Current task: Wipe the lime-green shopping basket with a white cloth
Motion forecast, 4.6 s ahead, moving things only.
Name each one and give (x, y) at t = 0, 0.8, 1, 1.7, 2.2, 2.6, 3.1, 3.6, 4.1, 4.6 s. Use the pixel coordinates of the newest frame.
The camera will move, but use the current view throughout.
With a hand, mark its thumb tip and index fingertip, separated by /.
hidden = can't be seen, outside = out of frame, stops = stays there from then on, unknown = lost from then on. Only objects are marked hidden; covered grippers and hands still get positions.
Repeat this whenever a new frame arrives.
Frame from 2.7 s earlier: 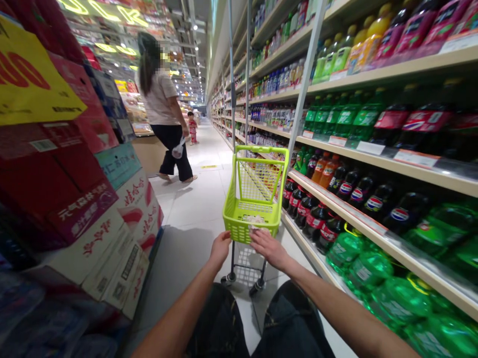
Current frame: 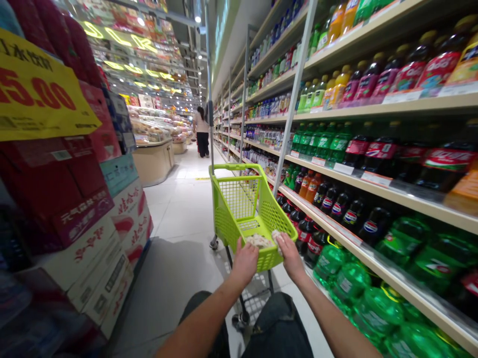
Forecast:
lime-green shopping basket cart: (250, 219) (239, 220) (237, 218) (232, 220) (233, 225) (231, 222) (231, 219) (238, 217) (237, 221) (233, 221)
white cloth: (277, 237) (271, 238) (283, 237) (250, 225) (225, 219) (200, 205) (214, 207) (235, 212) (273, 222) (296, 228)
left hand: (256, 254)/(259, 255) (252, 237)/(255, 227) (246, 234)/(248, 223) (229, 235)/(232, 218) (200, 224)/(206, 209) (175, 215)/(183, 197) (185, 213)/(186, 196) (221, 225)/(225, 209) (218, 228)/(223, 211) (216, 230)/(222, 212)
right hand: (285, 248)/(276, 236) (282, 255)/(273, 238) (288, 253)/(281, 237) (261, 239)/(253, 226) (237, 231)/(228, 219) (204, 213)/(198, 202) (218, 217)/(215, 209) (236, 221)/(233, 214) (268, 229)/(263, 219) (297, 239)/(292, 226)

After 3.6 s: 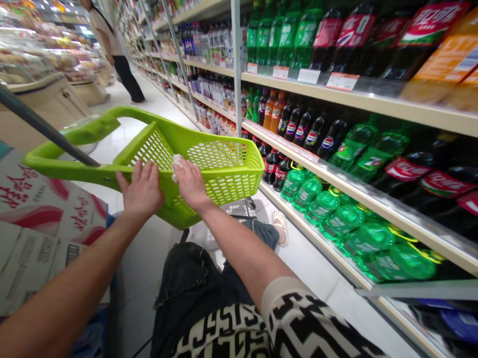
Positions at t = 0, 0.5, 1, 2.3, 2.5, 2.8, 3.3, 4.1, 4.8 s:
lime-green shopping basket cart: (183, 169) (184, 174) (180, 176) (181, 174) (181, 176) (180, 174) (182, 177) (181, 179) (178, 175)
white cloth: (177, 163) (230, 164) (257, 164) (219, 178) (212, 197) (194, 182) (186, 203) (120, 196) (182, 167)
right hand: (182, 174)/(176, 167) (225, 173)/(218, 163) (259, 175)/(253, 163) (232, 195)/(219, 188) (222, 198)/(206, 194) (209, 197)/(194, 192) (195, 205)/(179, 203) (129, 211)/(117, 209) (194, 191)/(179, 187)

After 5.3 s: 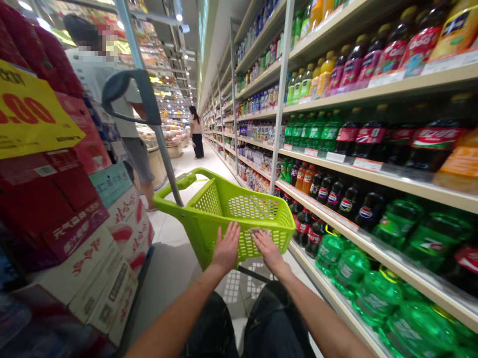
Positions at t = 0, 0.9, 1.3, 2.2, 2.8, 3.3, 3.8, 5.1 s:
lime-green shopping basket cart: (230, 219) (230, 217) (228, 213) (228, 212) (229, 214) (230, 212) (232, 212) (238, 208)
white cloth: (256, 233) (286, 240) (265, 218) (283, 216) (275, 216) (256, 214) (259, 213) (210, 203)
left hand: (233, 246)/(240, 228) (243, 241)/(250, 222) (231, 235)/(235, 216) (233, 235)/(237, 217) (236, 235)/(239, 216) (240, 234)/(243, 216) (237, 233)/(242, 216) (201, 213)/(205, 198)
right hand: (261, 244)/(251, 238) (296, 248)/(285, 236) (277, 231)/(267, 220) (285, 228)/(276, 219) (278, 227)/(270, 217) (268, 227)/(259, 216) (268, 226)/(259, 215) (220, 211)/(212, 199)

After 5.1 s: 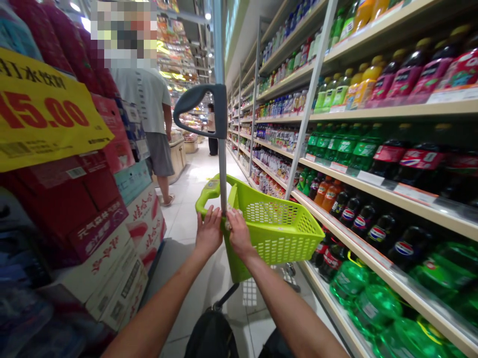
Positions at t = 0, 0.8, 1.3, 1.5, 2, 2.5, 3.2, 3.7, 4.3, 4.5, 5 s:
white cloth: (229, 217) (245, 218) (225, 199) (234, 210) (241, 219) (245, 229) (274, 219) (275, 222) (320, 234) (308, 237) (283, 229)
left hand: (218, 227)/(223, 211) (218, 229)/(225, 212) (214, 229)/(220, 210) (215, 229)/(222, 210) (222, 247)/(229, 226) (233, 235)/(240, 218) (245, 231)/(251, 219) (253, 237)/(258, 224) (256, 242)/(264, 226) (258, 243)/(265, 227) (223, 223)/(227, 210)
right hand: (238, 227)/(230, 213) (254, 230)/(246, 216) (230, 211)/(220, 206) (235, 230)/(226, 224) (242, 243)/(234, 234) (247, 244)/(239, 236) (278, 233)/(269, 220) (286, 238)/(276, 226) (318, 244)/(311, 233) (312, 244)/(304, 232) (287, 240)/(279, 226)

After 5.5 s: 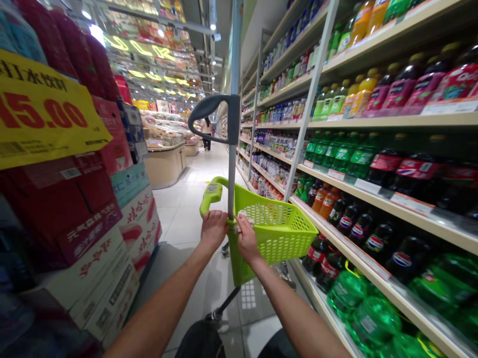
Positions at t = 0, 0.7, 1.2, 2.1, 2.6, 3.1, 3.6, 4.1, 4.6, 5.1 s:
lime-green shopping basket cart: (258, 229) (254, 223) (244, 224) (239, 222) (243, 223) (247, 222) (245, 222) stops
white cloth: (242, 219) (253, 224) (252, 219) (249, 212) (257, 207) (235, 208) (228, 207) (234, 205) (245, 210) (220, 204)
left hand: (227, 224)/(227, 219) (238, 230)/(236, 220) (240, 220)/(239, 215) (241, 221)/(242, 211) (256, 214)/(257, 204) (233, 211)/(236, 206) (231, 211)/(235, 204) (239, 211)/(242, 204) (244, 214)/(248, 207) (215, 209)/(219, 201)
right hand: (242, 232)/(235, 218) (252, 234)/(248, 219) (257, 233)/(246, 221) (256, 226)/(248, 216) (256, 221)/(256, 203) (270, 228)/(271, 208) (269, 223)/(275, 205) (270, 223)/(276, 206) (271, 223)/(276, 207) (269, 225)/(270, 210)

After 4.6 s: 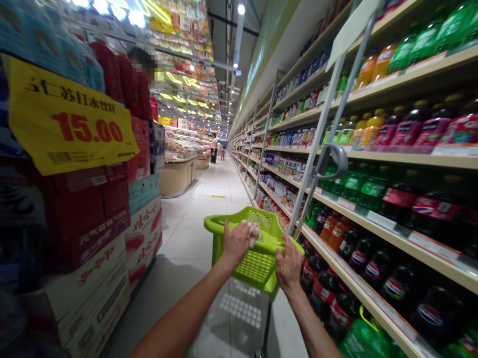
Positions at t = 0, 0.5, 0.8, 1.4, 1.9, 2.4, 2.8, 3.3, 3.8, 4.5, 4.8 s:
white cloth: (252, 233) (227, 223) (216, 219) (257, 234) (275, 242) (262, 236) (240, 225) (240, 238) (247, 242) (278, 260) (257, 255)
left hand: (251, 236)/(255, 229) (223, 227)/(227, 219) (220, 225)/(224, 218) (251, 236)/(256, 229) (268, 244)/(273, 239) (254, 237)/(260, 232) (236, 226)/(238, 226) (234, 239)/(240, 233) (244, 241)/(249, 240) (269, 261)/(275, 253) (259, 257)/(263, 254)
right hand: (279, 250)/(284, 233) (276, 252)/(278, 235) (279, 251)/(280, 236) (276, 251)/(279, 234) (279, 252)/(285, 236) (280, 253)/(283, 236) (286, 251)/(285, 237) (269, 252)/(264, 241) (276, 247)/(272, 242) (298, 262)/(292, 264) (301, 266)/(300, 269)

